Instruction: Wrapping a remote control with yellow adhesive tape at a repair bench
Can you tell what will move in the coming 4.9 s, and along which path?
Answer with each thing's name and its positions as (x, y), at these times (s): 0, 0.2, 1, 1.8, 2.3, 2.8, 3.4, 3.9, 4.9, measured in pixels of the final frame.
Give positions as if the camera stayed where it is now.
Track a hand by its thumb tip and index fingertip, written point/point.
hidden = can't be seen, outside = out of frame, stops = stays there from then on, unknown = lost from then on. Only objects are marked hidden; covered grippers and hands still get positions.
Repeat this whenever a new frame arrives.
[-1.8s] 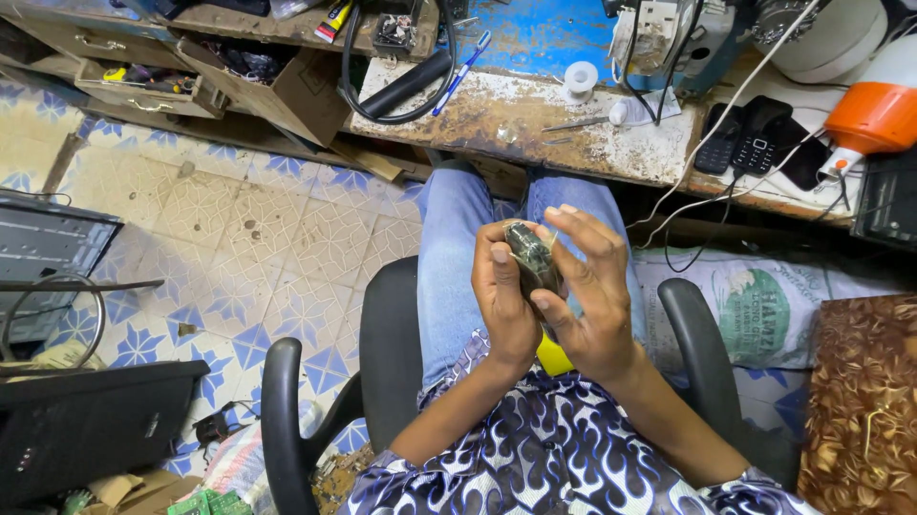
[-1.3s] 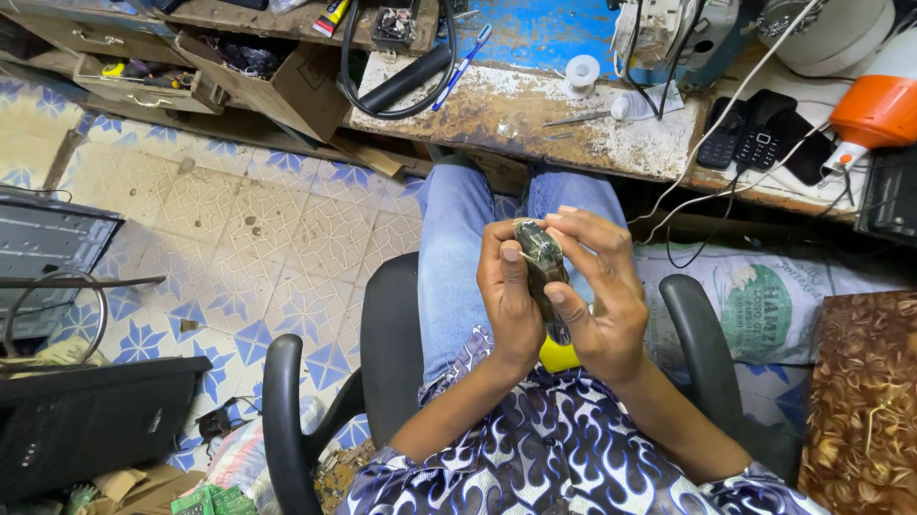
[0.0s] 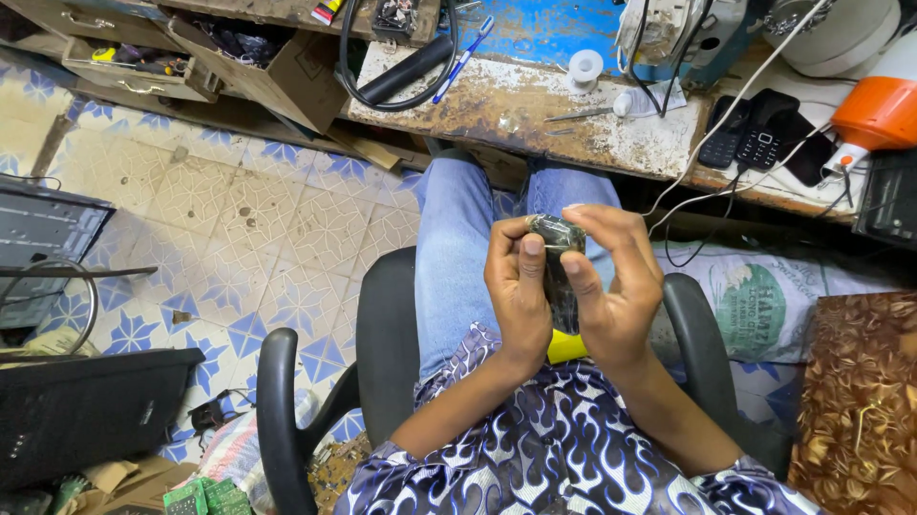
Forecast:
black remote control: (559, 272) (564, 266) (523, 252) (448, 307) (481, 305) (488, 300) (484, 270) (431, 234) (380, 219)
yellow tape roll: (566, 348) (566, 348) (566, 348) (554, 290) (604, 287) (580, 211) (582, 222) (550, 296) (544, 329)
left hand: (529, 235)/(541, 228) (531, 238)/(548, 230) (476, 223)/(425, 186) (467, 326)/(468, 307) (498, 324)/(488, 302) (495, 286)/(504, 282) (480, 250)/(489, 259) (399, 210)/(421, 213) (332, 210)/(374, 198)
right hand: (568, 254)/(568, 213) (543, 246)/(571, 219) (533, 296)/(540, 280) (538, 352)/(534, 279) (603, 338)/(567, 264) (617, 253)/(586, 174) (631, 201)/(608, 176) (587, 307)/(568, 248) (568, 342)/(560, 307)

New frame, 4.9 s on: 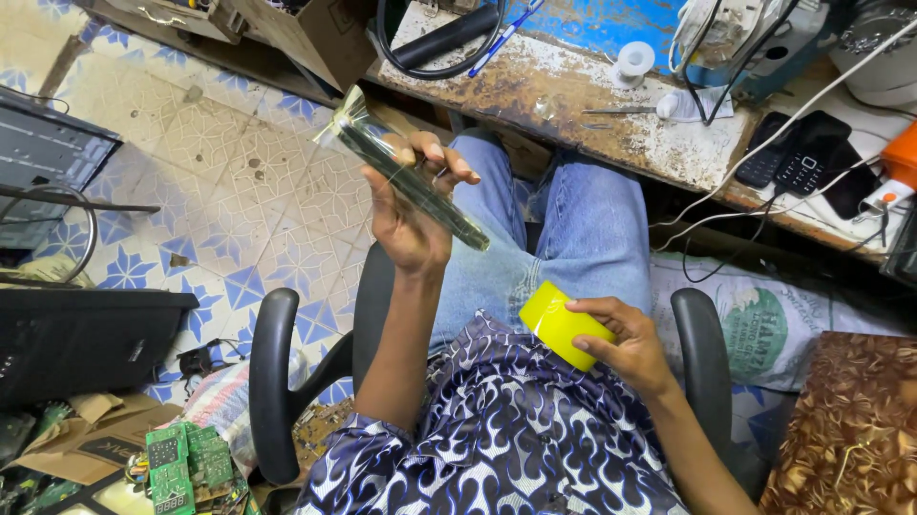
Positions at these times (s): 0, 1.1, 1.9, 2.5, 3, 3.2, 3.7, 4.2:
black remote control: (413, 186) (413, 187) (497, 222) (538, 220) (537, 228) (550, 240) (567, 251) (573, 256)
yellow tape roll: (566, 325) (548, 331) (594, 394) stops
left hand: (364, 169)/(410, 163) (347, 178)/(411, 163) (469, 261)/(517, 192) (471, 187)/(565, 196) (510, 200)/(580, 189) (517, 204)/(578, 176) (537, 199)/(627, 149) (528, 200)/(597, 258)
right hand: (580, 341)/(577, 304) (559, 354)/(559, 308) (549, 326)/(552, 282) (607, 302)/(611, 256) (566, 290)/(569, 184) (578, 272)/(572, 161) (573, 212)/(616, 120) (588, 211)/(600, 167)

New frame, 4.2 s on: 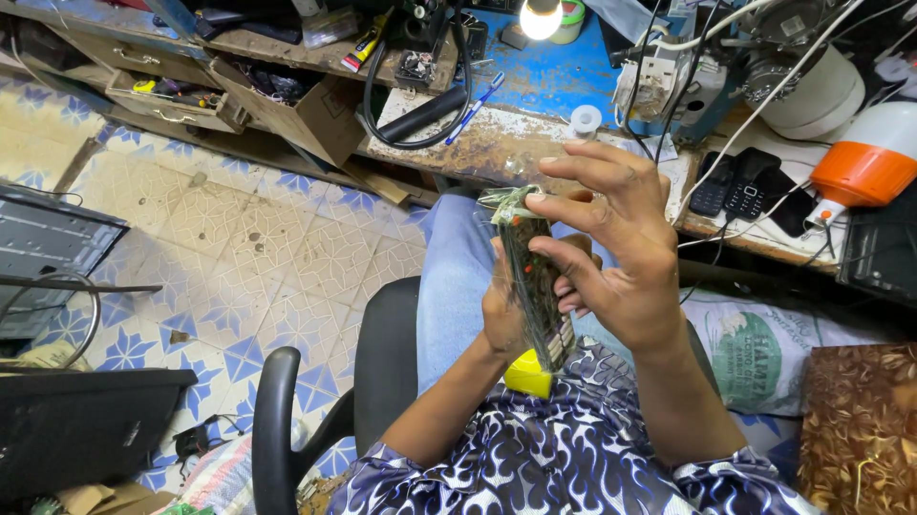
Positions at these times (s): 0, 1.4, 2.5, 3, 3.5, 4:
black remote control: (533, 282) (558, 274) (596, 251) (591, 263) (581, 267) (567, 254)
left hand: (494, 241)/(559, 285) (531, 252)/(587, 229) (541, 261)/(604, 245) (605, 261)/(603, 234) (593, 247)/(603, 233) (564, 225)/(578, 217)
right hand: (532, 239)/(535, 204) (591, 261)/(588, 210) (554, 246)/(649, 177) (665, 256)/(646, 149) (589, 215)/(587, 196) (608, 244)/(607, 195)

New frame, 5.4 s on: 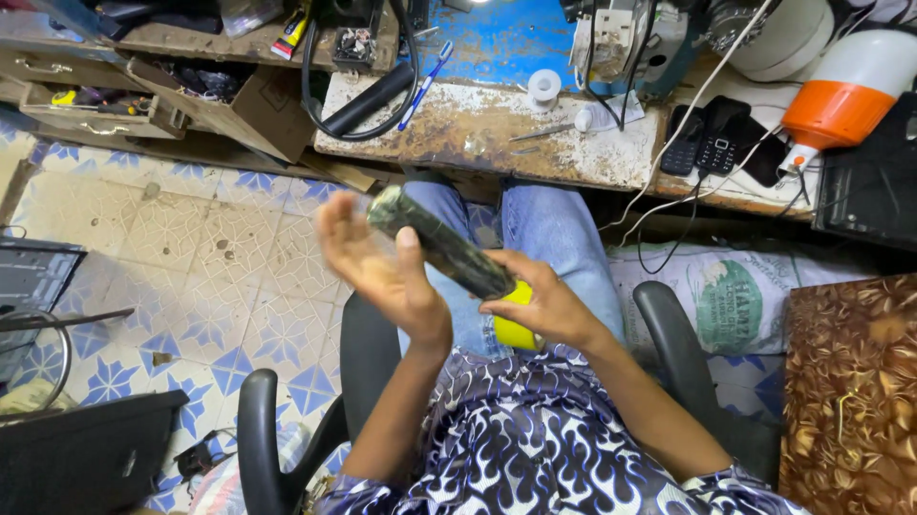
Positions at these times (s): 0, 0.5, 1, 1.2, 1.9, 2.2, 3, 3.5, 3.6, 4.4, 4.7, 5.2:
black remote control: (441, 246) (409, 308) (361, 304) (351, 302) (354, 297) (351, 298) (355, 306) (332, 300) (311, 286) (371, 257) stops
small metal blade: (526, 149) (526, 149) hidden hidden hidden hidden hidden hidden (393, 261) hidden hidden hidden
left hand: (410, 228)/(318, 212) (439, 326)/(418, 308) (400, 326)/(395, 301) (388, 323)/(385, 297) (373, 318)/(381, 290) (369, 317)/(380, 291) (369, 329)/(382, 306) (350, 320)/(360, 295) (330, 301)/(332, 279) (387, 263)/(377, 243) stops
right hand: (481, 310)/(475, 256) (491, 219)/(487, 192) (530, 154)/(521, 146) (531, 155)/(523, 140) (389, 281)/(389, 286) (385, 278)/(397, 280) (384, 290)/(393, 297) (402, 266)/(411, 273) (402, 261)/(409, 267) (420, 225)/(418, 219) (387, 239)/(382, 223) (385, 242)/(385, 241)

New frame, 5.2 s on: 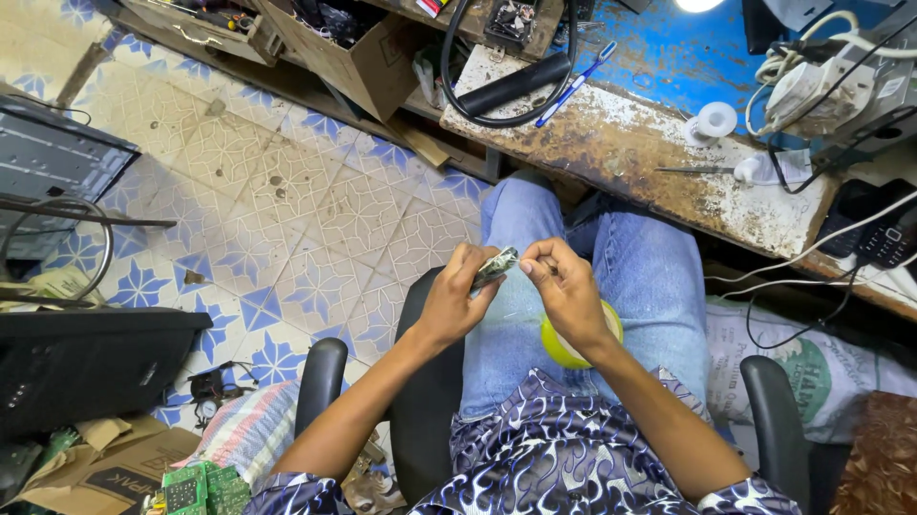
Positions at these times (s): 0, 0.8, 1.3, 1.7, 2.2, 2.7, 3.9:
black remote control: (490, 270) (501, 284) (496, 288) (493, 283) (498, 304) (506, 300) (452, 299)
yellow tape roll: (580, 333) (580, 333) (580, 333) (580, 333) (578, 331) (579, 328) (555, 348)
left hand: (503, 278)/(501, 254) (507, 296)/(509, 275) (513, 300)/(510, 281) (514, 293)/(505, 282) (509, 328)/(502, 296) (508, 317)/(510, 292) (485, 277)/(481, 273)
right hand: (522, 263)/(521, 261) (523, 250)/(522, 241) (518, 271)/(504, 260) (511, 267)/(499, 251) (584, 283)/(586, 274) (567, 372)/(577, 358) (561, 390)/(557, 376)

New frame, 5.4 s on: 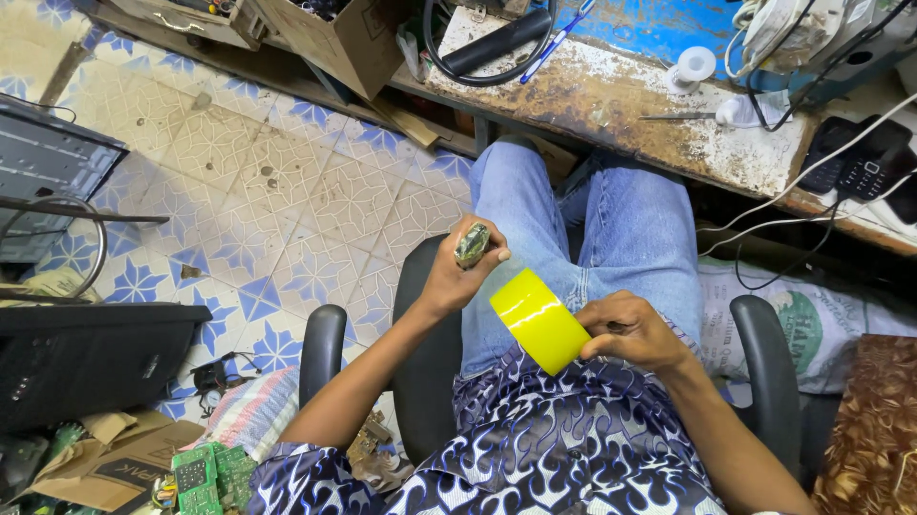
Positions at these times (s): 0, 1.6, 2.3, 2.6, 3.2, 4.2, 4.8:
black remote control: (473, 246) (458, 200) (472, 197) (468, 214) (467, 233) (500, 191) (498, 179)
left hand: (508, 246)/(501, 240) (473, 156)/(482, 180) (484, 155)/(508, 177) (481, 179)/(504, 177) (502, 220)/(498, 227) (526, 161)/(528, 158) (515, 124)/(529, 151)

